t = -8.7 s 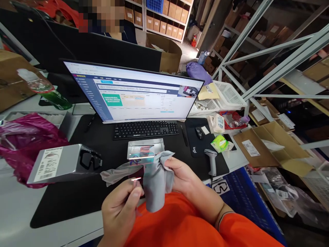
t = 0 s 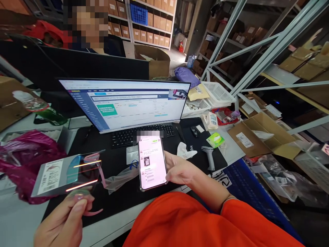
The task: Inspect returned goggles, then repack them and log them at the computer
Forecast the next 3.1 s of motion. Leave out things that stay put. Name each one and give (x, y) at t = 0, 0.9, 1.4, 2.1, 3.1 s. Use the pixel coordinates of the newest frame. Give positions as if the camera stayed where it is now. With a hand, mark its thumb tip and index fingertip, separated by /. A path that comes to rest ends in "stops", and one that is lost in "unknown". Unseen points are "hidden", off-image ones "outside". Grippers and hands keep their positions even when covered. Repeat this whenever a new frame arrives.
pink-framed mirrored goggles: (86, 174) (71, 174) (73, 173) (77, 172) (73, 162)
smartphone in clear case: (152, 163) (139, 160) (140, 158) (142, 157) (121, 148)
left hand: (87, 200)/(83, 197) (72, 193)/(74, 193) unknown
right hand: (167, 184)/(150, 154) (142, 175)/(138, 152) (148, 168)/(138, 149) (139, 178)/(142, 147) (135, 147)/(121, 138)

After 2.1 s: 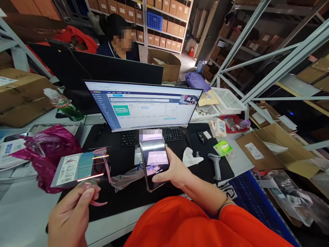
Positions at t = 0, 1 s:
pink-framed mirrored goggles: (95, 169) (92, 159)
smartphone in clear case: (155, 161) (138, 151)
left hand: (97, 187)/(94, 189) (89, 176)/(96, 182)
right hand: (152, 182)/(154, 150) (153, 152)/(137, 141)

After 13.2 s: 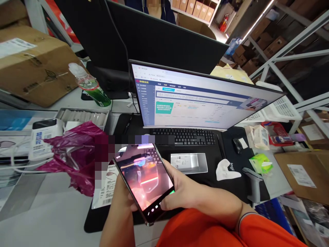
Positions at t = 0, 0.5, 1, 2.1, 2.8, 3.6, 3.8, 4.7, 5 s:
pink-framed mirrored goggles: hidden hidden hidden (249, 226) (248, 218) (224, 229) (218, 232) (222, 212) (247, 184)
smartphone in clear case: (145, 180) (150, 182) (217, 202) (292, 206) (268, 185) (288, 196) stops
right hand: (159, 214)/(144, 163) (162, 225)/(147, 167) (235, 246)/(200, 173) (290, 204)/(280, 196) (276, 185)/(267, 185) (267, 181)/(263, 173) (255, 240)/(235, 206) (253, 227)/(238, 216) (262, 207)/(252, 203)

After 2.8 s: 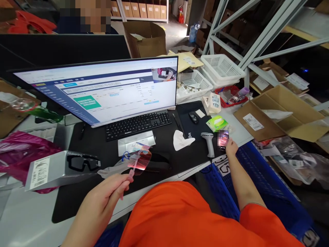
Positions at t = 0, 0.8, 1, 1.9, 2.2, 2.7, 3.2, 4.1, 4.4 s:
pink-framed mirrored goggles: (140, 159) (114, 171) (107, 174) (140, 166) (169, 141) (167, 144) (177, 141) (169, 164) (169, 167)
grey drawstring pouch: (113, 169) (113, 169) (113, 169) (113, 169) (116, 169) (113, 169) (150, 149) (151, 154) (146, 153)
right hand: (230, 139)/(226, 142) (199, 135)/(200, 130) (146, 172)/(143, 157) (158, 167)/(157, 166) (178, 153)/(178, 154) (179, 156)/(179, 155) (188, 153)/(188, 152) (180, 176)/(178, 177) (182, 177)/(181, 182)

